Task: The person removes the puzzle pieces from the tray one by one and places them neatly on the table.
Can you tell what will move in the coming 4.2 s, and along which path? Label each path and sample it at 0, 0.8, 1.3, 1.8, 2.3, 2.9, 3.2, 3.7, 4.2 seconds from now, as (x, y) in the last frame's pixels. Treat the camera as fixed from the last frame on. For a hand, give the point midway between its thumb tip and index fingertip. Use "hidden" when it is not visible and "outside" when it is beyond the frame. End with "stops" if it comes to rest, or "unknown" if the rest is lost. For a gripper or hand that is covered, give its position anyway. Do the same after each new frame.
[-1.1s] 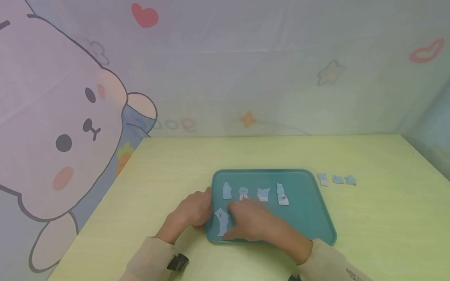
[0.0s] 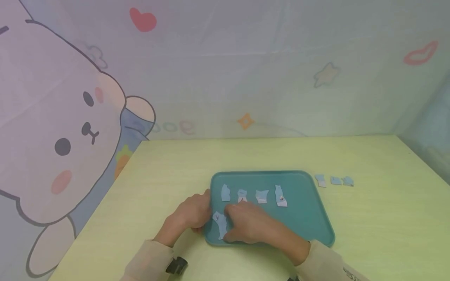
long curved light blue puzzle piece: (221, 225) (228, 216) (242, 204) (257, 200) (266, 195) (277, 190) (282, 189) (289, 186) (296, 182)
right hand: (227, 226) (231, 213) (244, 204) (258, 198) (267, 195) (276, 190) (280, 190) (288, 185) (294, 182)

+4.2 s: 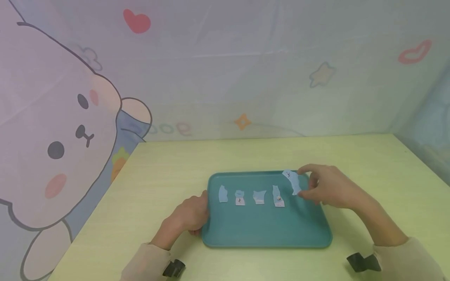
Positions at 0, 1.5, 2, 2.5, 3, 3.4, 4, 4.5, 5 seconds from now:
long curved light blue puzzle piece: (293, 182) (315, 174) (324, 173) (335, 170) (347, 169) (355, 170) (360, 173) (360, 175) (359, 178)
right hand: (291, 182) (311, 174) (321, 173) (330, 172) (341, 170) (349, 171) (354, 172) (354, 175) (354, 170)

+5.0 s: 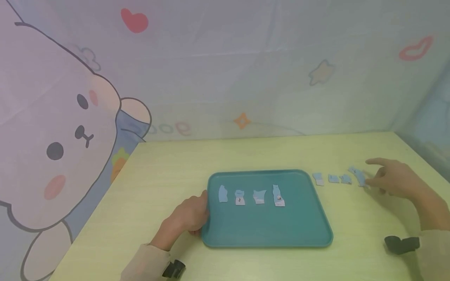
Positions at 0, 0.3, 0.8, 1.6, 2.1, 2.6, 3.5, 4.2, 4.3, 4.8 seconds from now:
long blue puzzle piece with white end: (278, 196) (278, 196) (278, 196) (278, 196) (278, 196) (278, 196) (278, 196) (279, 195) (280, 194) (291, 192)
right hand: (354, 169) (341, 161) (319, 160) (284, 178) (278, 187) (275, 191) (274, 192) (276, 191) (277, 190) (286, 188)

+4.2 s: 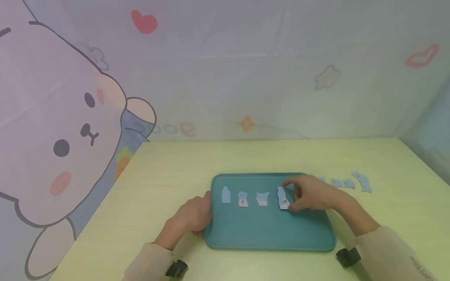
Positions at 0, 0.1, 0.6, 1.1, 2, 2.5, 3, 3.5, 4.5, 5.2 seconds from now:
long blue puzzle piece with white end: (283, 198) (283, 197) (294, 195) (306, 196) (324, 195) (332, 199) (332, 206) (333, 209) (333, 210) (332, 213)
right hand: (280, 194) (281, 193) (289, 190) (302, 192) (318, 190) (326, 194) (327, 201) (327, 203) (327, 205) (322, 194)

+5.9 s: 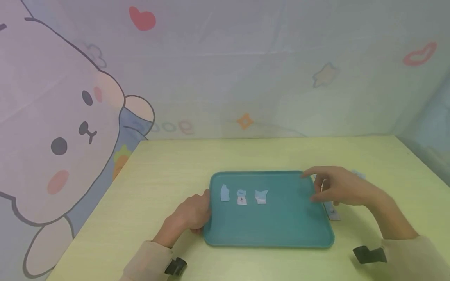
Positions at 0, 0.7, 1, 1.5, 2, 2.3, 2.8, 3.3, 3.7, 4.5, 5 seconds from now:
squarish blue puzzle piece with white edge: (262, 197) (262, 197) (262, 197) (262, 197) (262, 197) (262, 197) (262, 197) (260, 198) (261, 198) (264, 194) (273, 193)
right hand: (299, 186) (278, 186) (271, 188) (265, 191) (259, 192) (258, 192) (257, 194) (258, 194) (259, 194) (263, 191) (271, 190)

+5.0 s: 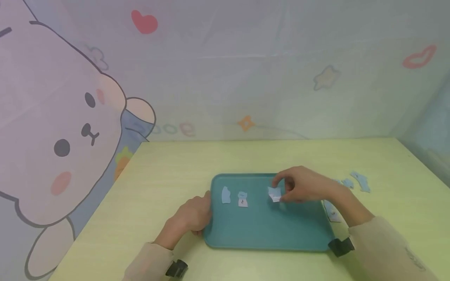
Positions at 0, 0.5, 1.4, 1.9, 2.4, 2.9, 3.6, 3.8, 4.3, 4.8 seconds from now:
squarish blue puzzle piece with white edge: (274, 194) (292, 193) (320, 199) (327, 200) (335, 204) (338, 203) (343, 205) (344, 207) (345, 210) (344, 211)
right hand: (272, 192) (288, 191) (313, 196) (321, 197) (328, 198) (331, 198) (336, 201) (336, 203) (337, 205) (336, 207)

